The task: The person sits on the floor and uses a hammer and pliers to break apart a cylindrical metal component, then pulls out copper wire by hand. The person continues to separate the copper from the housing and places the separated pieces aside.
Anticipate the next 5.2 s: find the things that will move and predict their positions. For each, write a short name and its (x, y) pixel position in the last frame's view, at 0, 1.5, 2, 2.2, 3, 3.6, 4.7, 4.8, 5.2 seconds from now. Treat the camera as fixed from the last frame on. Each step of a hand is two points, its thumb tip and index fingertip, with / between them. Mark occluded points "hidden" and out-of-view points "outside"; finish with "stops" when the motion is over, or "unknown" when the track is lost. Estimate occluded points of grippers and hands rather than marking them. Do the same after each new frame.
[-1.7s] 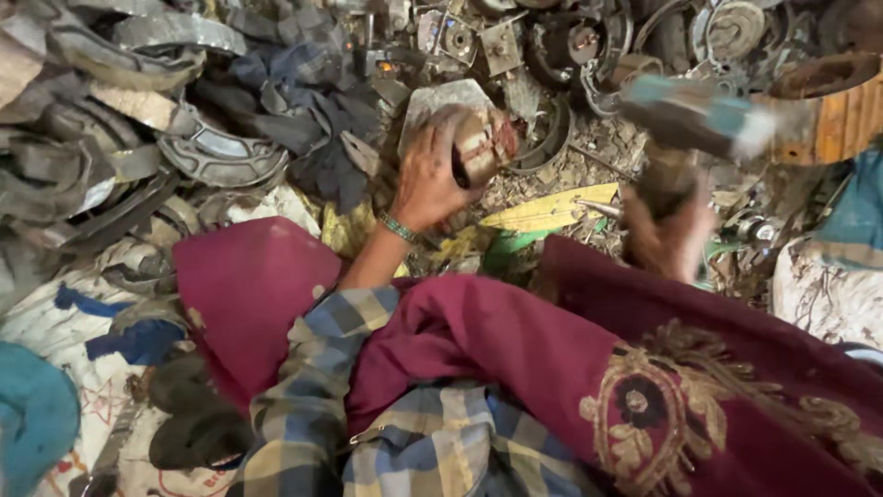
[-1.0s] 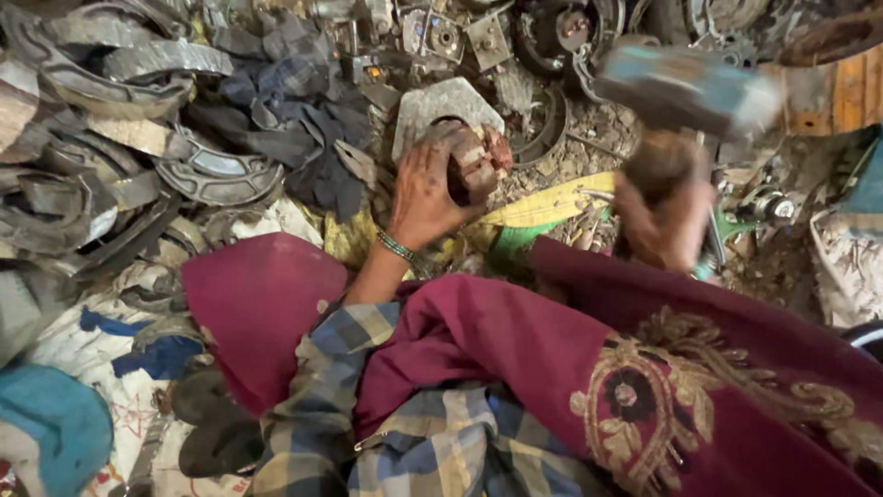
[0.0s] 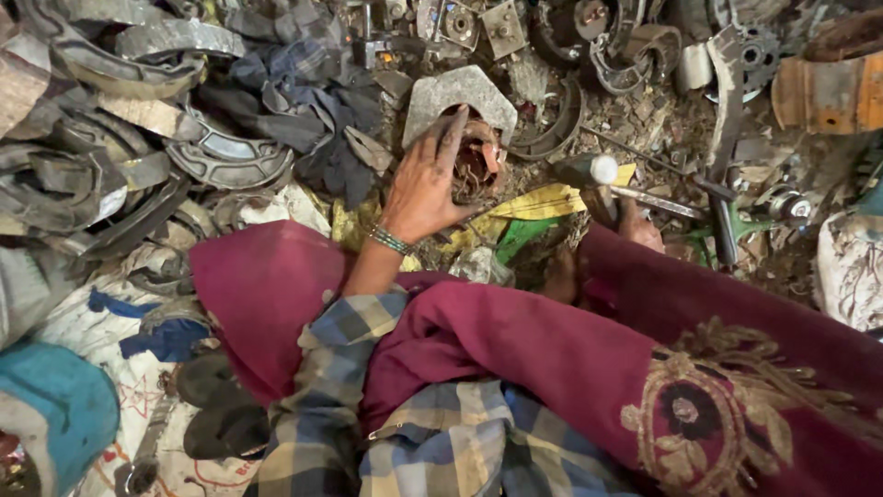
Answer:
blue-headed hammer with wooden handle: (589, 177) (550, 137) (534, 143) (602, 129) (546, 138) (563, 129) (626, 181) stops
rusty cylindrical motor housing: (473, 163) (503, 143) (509, 117) (527, 136) (517, 122) (517, 120) (510, 120) (491, 125) (510, 170)
left hand: (481, 212)/(459, 104) (522, 163)/(490, 104) (533, 159)/(472, 84) (531, 173)/(488, 94) (522, 161)/(484, 86) (511, 161)/(500, 89) (531, 149)/(509, 71) (513, 154)/(484, 78) (500, 172)/(513, 130)
right hand: (560, 251)/(576, 219) (578, 197)/(602, 155) (574, 186)/(595, 145) (615, 172)/(656, 137) (582, 186)/(608, 142) (580, 192)/(608, 157) (545, 284)/(548, 255) (583, 262)/(592, 233) (539, 233)/(572, 126)

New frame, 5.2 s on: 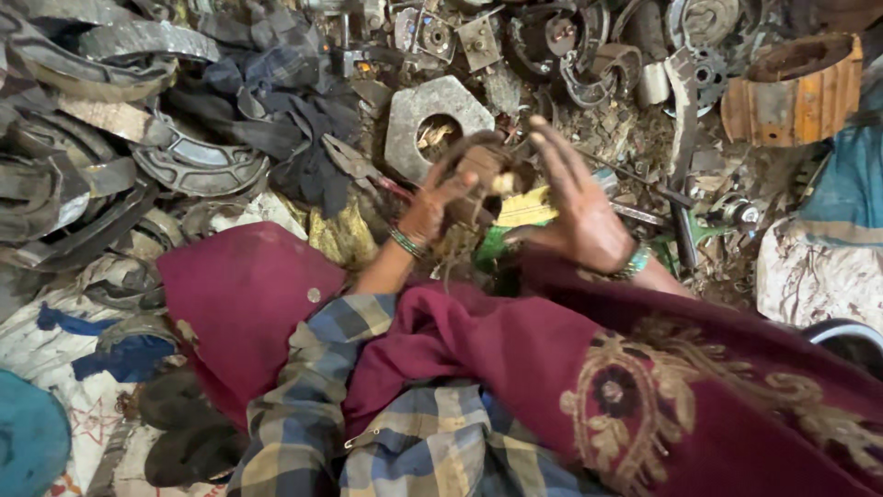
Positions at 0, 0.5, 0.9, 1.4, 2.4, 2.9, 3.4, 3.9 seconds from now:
rusty cylindrical motor housing: (479, 179) (476, 180) (480, 191) (489, 191) (484, 214) (448, 157) (447, 146) (445, 149)
left hand: (469, 181)/(480, 141) (469, 164)/(485, 143) (472, 170)/(499, 167) (457, 155)/(510, 155) (469, 191)/(505, 184) (469, 192)/(447, 111) (476, 190)/(473, 104) (458, 205)/(437, 112)
right hand: (508, 240)/(536, 136) (482, 227)/(522, 157) (496, 238)/(521, 170) (530, 196)/(541, 174) (521, 228)/(528, 209) (559, 215)/(552, 202) (561, 232)/(559, 222) (552, 236)/(549, 223)

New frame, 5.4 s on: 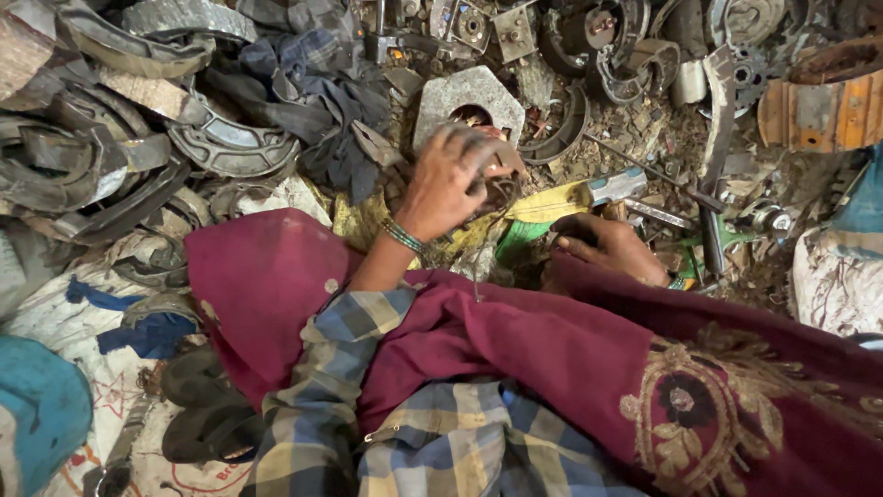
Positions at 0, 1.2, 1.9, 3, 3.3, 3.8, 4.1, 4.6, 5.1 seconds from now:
blue-headed hammer with wooden handle: (614, 192) (614, 192) (625, 195) (672, 120) (590, 85) (567, 104) outside (724, 86) (613, 99)
rusty cylindrical motor housing: (488, 166) (500, 174) (465, 140) (474, 114) (469, 107) (483, 134) (484, 138) (473, 137) (473, 138)
left hand: (484, 183)/(500, 138) (482, 239)/(488, 128) (474, 182)/(450, 102) (494, 146)/(456, 73) (483, 136)/(453, 61) (476, 166)/(473, 96) (501, 169)/(483, 116) (492, 169)/(459, 98) (478, 165)/(463, 98)
right hand: (564, 245)/(561, 232) (482, 213)/(532, 156) (574, 266)/(579, 230) (605, 155)/(635, 118) (567, 139)/(603, 92) (558, 159)/(594, 111) (646, 180)/(676, 171) (627, 144)/(686, 120) (574, 161)/(613, 124)

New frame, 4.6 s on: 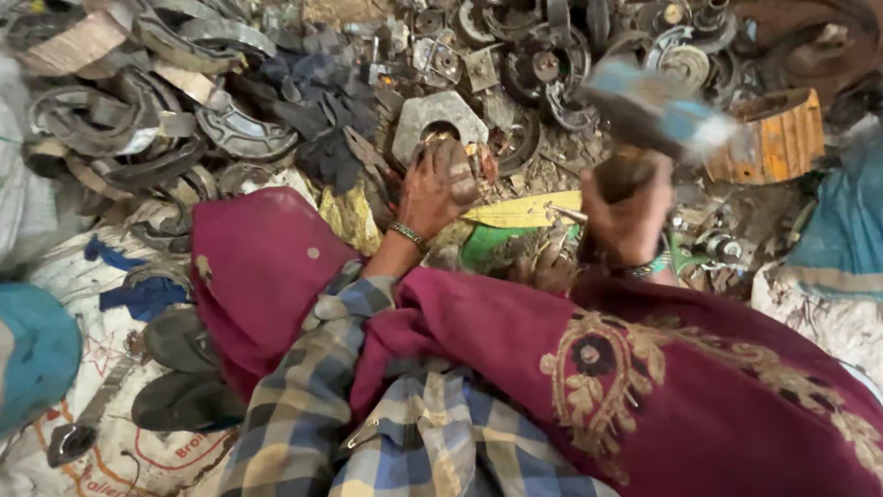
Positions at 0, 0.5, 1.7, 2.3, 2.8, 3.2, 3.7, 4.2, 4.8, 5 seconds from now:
blue-headed hammer with wooden handle: (654, 121) (571, 136) (618, 172) (597, 184) (570, 168) (520, 175) (519, 179) (509, 194) (528, 216) (524, 221)
rusty cylindrical motor housing: (461, 171) (461, 172) (457, 191) (453, 195) (458, 190) (460, 189) (467, 192) (459, 194) stops
left hand: (477, 201)/(449, 137) (465, 198)/(453, 137) (473, 217)/(456, 164) (470, 219)/(449, 166) (472, 218)/(451, 162) (477, 214)/(453, 160) (478, 214)/(456, 164) (472, 209)/(454, 160) (471, 232)/(458, 168) (469, 232)/(447, 160)
right hand: (592, 179)/(640, 159) (550, 197)/(583, 165) (570, 219)/(601, 198) (565, 227)/(591, 206) (553, 212)/(580, 185) (527, 220)/(546, 190) (530, 223)/(548, 195) (532, 226)/(535, 205) (531, 264)/(551, 240) (525, 270)/(551, 240)

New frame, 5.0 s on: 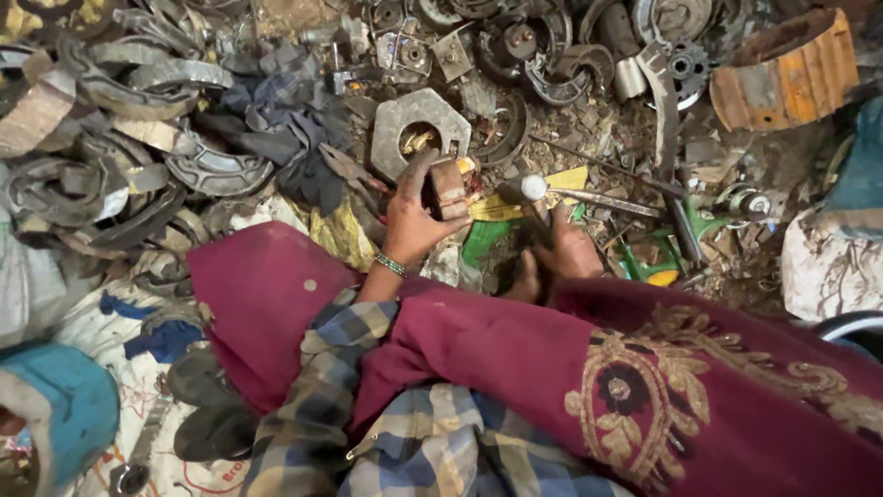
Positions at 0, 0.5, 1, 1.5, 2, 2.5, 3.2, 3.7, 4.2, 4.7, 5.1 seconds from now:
blue-headed hammer with wooden handle: (528, 193) (530, 199) (542, 176) (504, 151) (782, 141) (690, 125) (528, 192) (539, 197) stops
rusty cylindrical motor housing: (447, 186) (441, 165) (449, 165) (446, 170) (435, 174) (438, 171) (439, 167) (424, 168) (452, 182) (462, 192) (471, 190)
copper wire coil with yellow wrapping: hidden hidden hidden hidden (461, 161) (465, 162) (467, 160) (458, 161) (490, 180) (504, 194) (518, 202)
left hand: (469, 220)/(433, 151) (459, 199)/(437, 141) (465, 198)/(433, 140) (457, 195)/(427, 146) (454, 200)/(416, 150) (457, 190)/(418, 144) (464, 193)/(424, 140) (426, 165)/(408, 139) (454, 172)/(459, 142) (455, 171)/(470, 144) (496, 207)/(480, 152)
right hand: (536, 244)/(559, 210) (535, 250)/(559, 214) (545, 227)/(563, 195) (543, 183)/(557, 151) (640, 163)/(689, 127) (616, 167)/(659, 134) (552, 243)/(552, 225) (538, 213)/(551, 182) (500, 191)/(510, 171) (515, 197)/(515, 172) (530, 213)/(541, 194)

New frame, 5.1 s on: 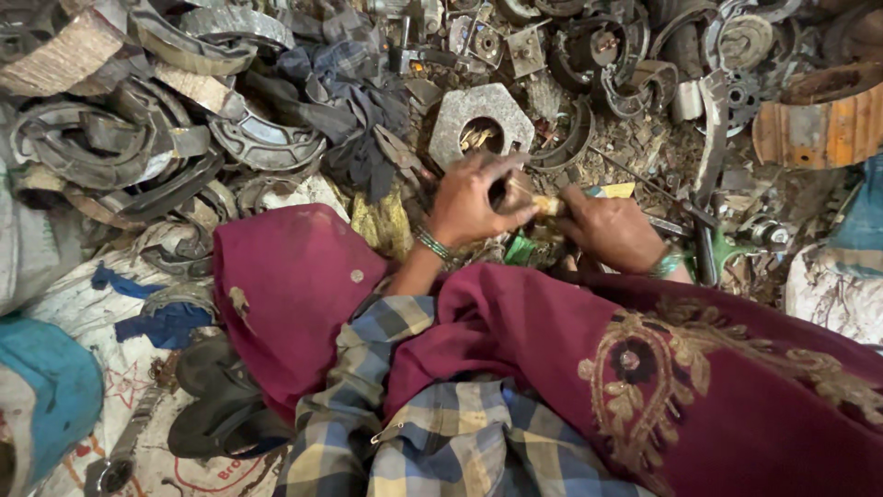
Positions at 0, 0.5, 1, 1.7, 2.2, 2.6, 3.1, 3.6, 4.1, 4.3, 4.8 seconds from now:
rusty cylindrical motor housing: (505, 191) (498, 218) (495, 177) (468, 145) (489, 137) (542, 150) (578, 202) (451, 143) (419, 126) (410, 131) (458, 245)
copper wire coil with yellow wrapping: (546, 208) (556, 235) (541, 227) (557, 204) (640, 111) (711, 46) (756, 38) (840, 27) outside outside (767, 163)
left hand: (532, 212)/(522, 153) (504, 201)/(523, 175) (512, 177)/(501, 148) (488, 151)/(448, 90) (440, 124)/(417, 84) (531, 179)/(487, 88) (598, 247)/(560, 126) (483, 149)/(426, 65) (451, 132)/(409, 69) (442, 140)/(397, 68) (671, 180)/(688, 93)
right hand: (558, 220)/(571, 203) (575, 216)/(553, 218) (545, 231)/(547, 213) (570, 226)/(575, 208) (668, 138)/(695, 101) (747, 77)/(801, 44) (780, 48)/(804, 39) outside outside outside (787, 205)/(809, 154)

